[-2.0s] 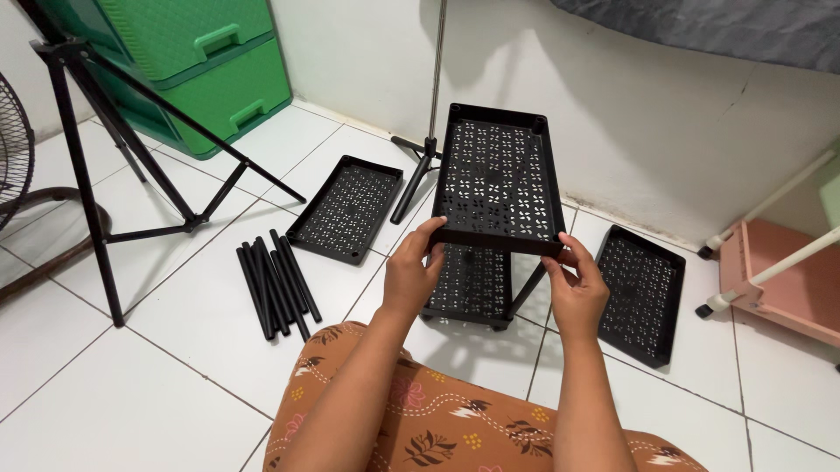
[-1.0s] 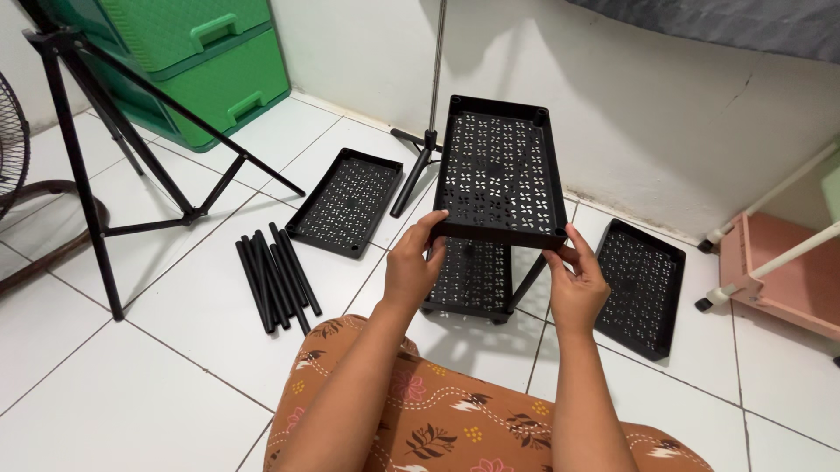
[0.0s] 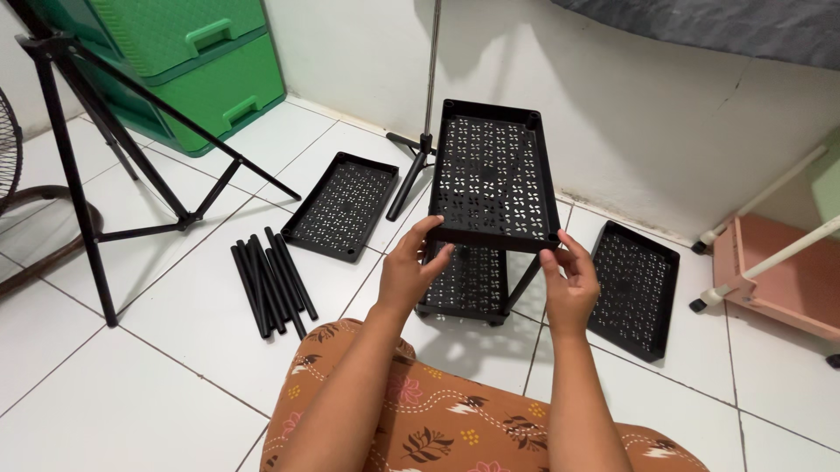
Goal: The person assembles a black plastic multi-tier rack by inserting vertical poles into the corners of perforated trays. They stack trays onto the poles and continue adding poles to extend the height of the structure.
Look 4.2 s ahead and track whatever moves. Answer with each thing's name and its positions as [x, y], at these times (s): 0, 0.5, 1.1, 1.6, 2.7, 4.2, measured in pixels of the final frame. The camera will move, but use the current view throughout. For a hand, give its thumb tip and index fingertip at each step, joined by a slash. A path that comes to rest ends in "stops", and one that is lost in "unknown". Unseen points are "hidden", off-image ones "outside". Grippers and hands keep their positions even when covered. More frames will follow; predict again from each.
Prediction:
left hand: [451, 249]/[438, 217] [453, 246]/[440, 219] [452, 246]/[437, 219] [435, 224]/[440, 221] [433, 222]/[432, 210] [436, 248]/[427, 207]
right hand: [543, 254]/[558, 233] [552, 250]/[558, 238] [552, 249]/[557, 238] [561, 241]/[557, 238] [561, 244]/[545, 233] [550, 249]/[572, 232]

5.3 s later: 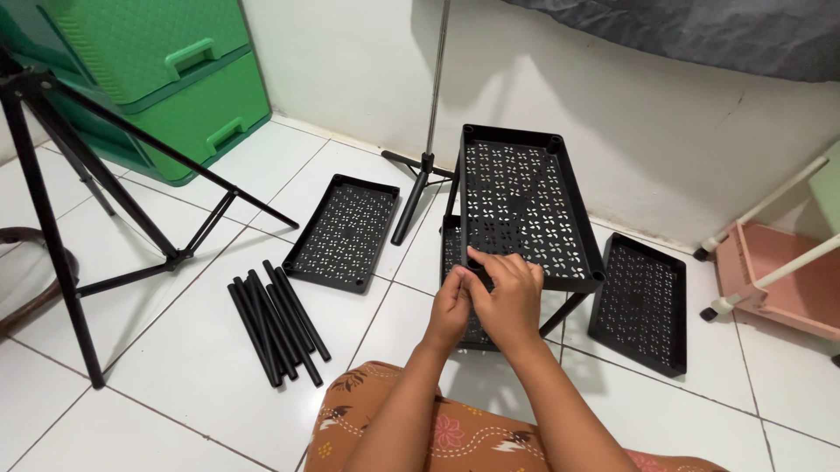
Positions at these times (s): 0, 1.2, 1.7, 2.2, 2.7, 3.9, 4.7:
black wheeled two-tier rack: [517, 236] [518, 237] [521, 237] [518, 244] [519, 242] [513, 249] [526, 252]
left hand: [466, 275]/[479, 283] [469, 257]/[478, 265] [466, 256]/[475, 270] [476, 212]/[445, 211] [485, 219]/[451, 207] [461, 224]/[439, 220] [459, 256]/[448, 248]
right hand: [463, 273]/[470, 253] [470, 278]/[472, 264] [468, 278]/[470, 258] [599, 232]/[628, 225] [596, 231]/[571, 265] [584, 241]/[596, 239] [504, 289]/[503, 251]

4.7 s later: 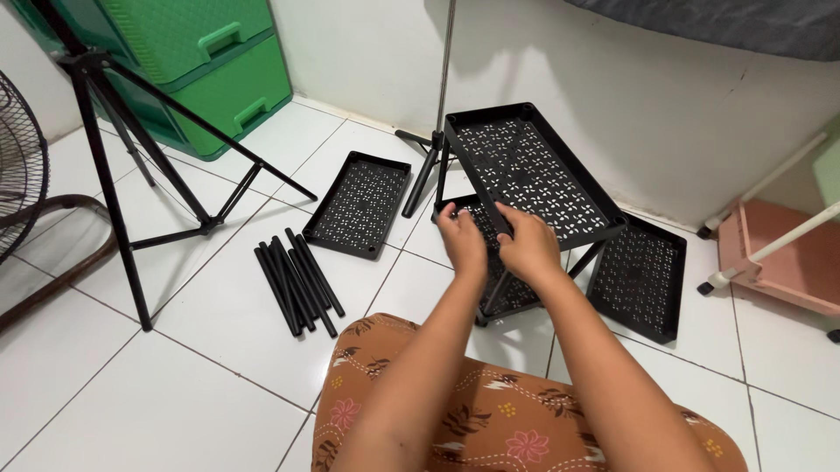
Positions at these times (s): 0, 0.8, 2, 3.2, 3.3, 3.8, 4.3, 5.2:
black wheeled two-tier rack: [522, 206] [519, 212] [520, 212] [519, 215] [519, 216] [508, 191] [526, 194] [535, 215]
left hand: [462, 210]/[452, 205] [422, 166]/[424, 179] [435, 148]/[436, 179] [437, 158]/[450, 147] [434, 160]/[449, 155] [441, 176]/[438, 165] [477, 194]/[466, 179] [479, 137]/[464, 149]
right hand: [500, 237]/[500, 203] [588, 244]/[572, 233] [606, 202]/[635, 191] [606, 202]/[637, 190] [607, 203]/[636, 191] [563, 215]/[565, 189] [490, 236]/[494, 211] [545, 204]/[584, 187]

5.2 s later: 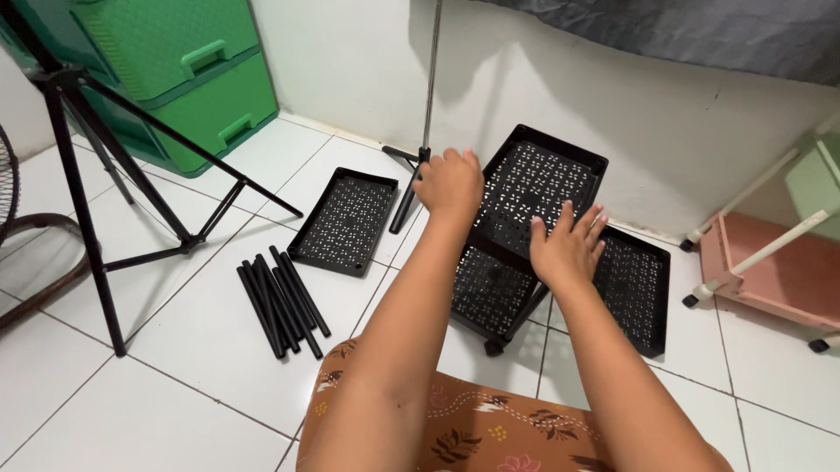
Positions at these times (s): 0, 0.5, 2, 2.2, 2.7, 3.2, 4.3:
left hand: [467, 152]/[452, 163] [471, 175]/[447, 179] [463, 180]/[459, 206] [462, 182]/[455, 208] [462, 208]/[477, 216] [463, 209]/[474, 227] [470, 217]/[473, 211]
right hand: [535, 219]/[572, 200] [534, 217]/[566, 200] [557, 224]/[591, 219] [560, 223]/[586, 221] [572, 260]/[584, 231] [573, 265]/[573, 261] [580, 263]/[566, 275]

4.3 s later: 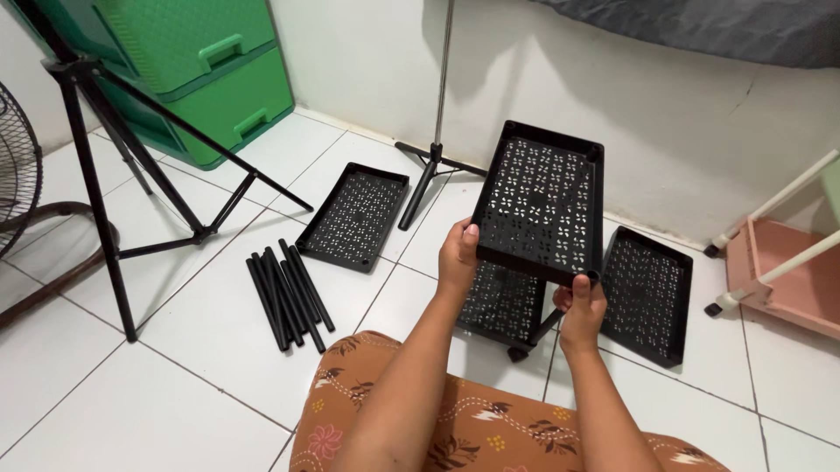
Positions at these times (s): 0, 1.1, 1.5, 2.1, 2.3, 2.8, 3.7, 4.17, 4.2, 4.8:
black wheeled two-tier rack: [530, 231] [528, 231] [528, 231] [528, 235] [528, 235] [531, 233] [525, 240] [528, 239] [528, 237] [523, 257]
left hand: [473, 226]/[479, 220] [468, 239]/[477, 246] [465, 231]/[471, 249] [464, 232]/[467, 249] [468, 231]/[480, 235] [473, 238]/[477, 202] [469, 206]/[465, 210] [476, 204]/[467, 219] [476, 205]/[467, 220] [471, 227]/[461, 232]
right hand: [585, 278]/[572, 289] [583, 278]/[569, 291] [584, 277]/[570, 292] [599, 275]/[570, 290] [596, 276]/[592, 255] [594, 278]/[604, 238] [603, 250]/[596, 236] [586, 234]/[599, 247] [586, 234]/[599, 247] [573, 256]/[597, 267]

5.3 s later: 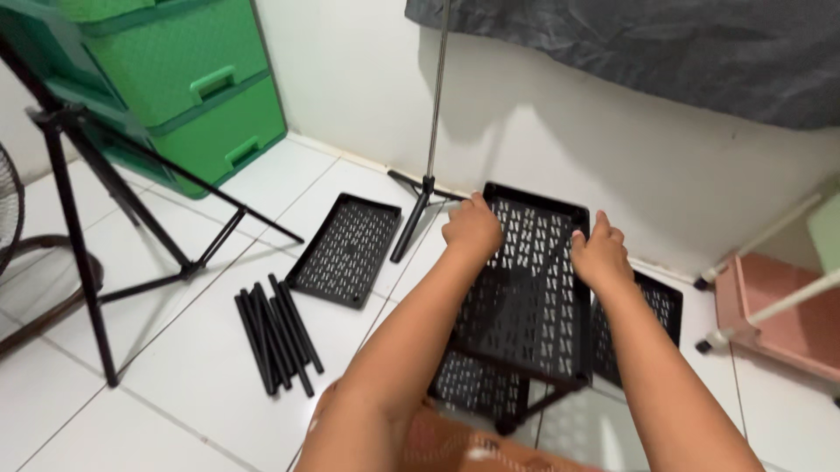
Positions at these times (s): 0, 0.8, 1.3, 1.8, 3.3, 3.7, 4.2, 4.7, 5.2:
short black pole: [255, 345] [255, 345] [255, 345] [255, 345] [255, 345] [262, 348] [262, 348] [251, 357] [294, 291]
left hand: [488, 224]/[471, 193] [507, 189]/[498, 194] [505, 190]/[498, 197] [510, 193]/[507, 189] [261, 364]/[260, 353] [261, 369]/[264, 357] [271, 371]/[256, 361] [265, 377]/[252, 382] [304, 333]/[295, 331]
right hand: [577, 233]/[605, 213] [563, 207]/[581, 216] [556, 213]/[578, 219] [556, 214]/[577, 197] [295, 359]/[285, 324] [292, 363]/[287, 328] [291, 363]/[290, 329] [292, 360]/[292, 329] [305, 368]/[298, 337]

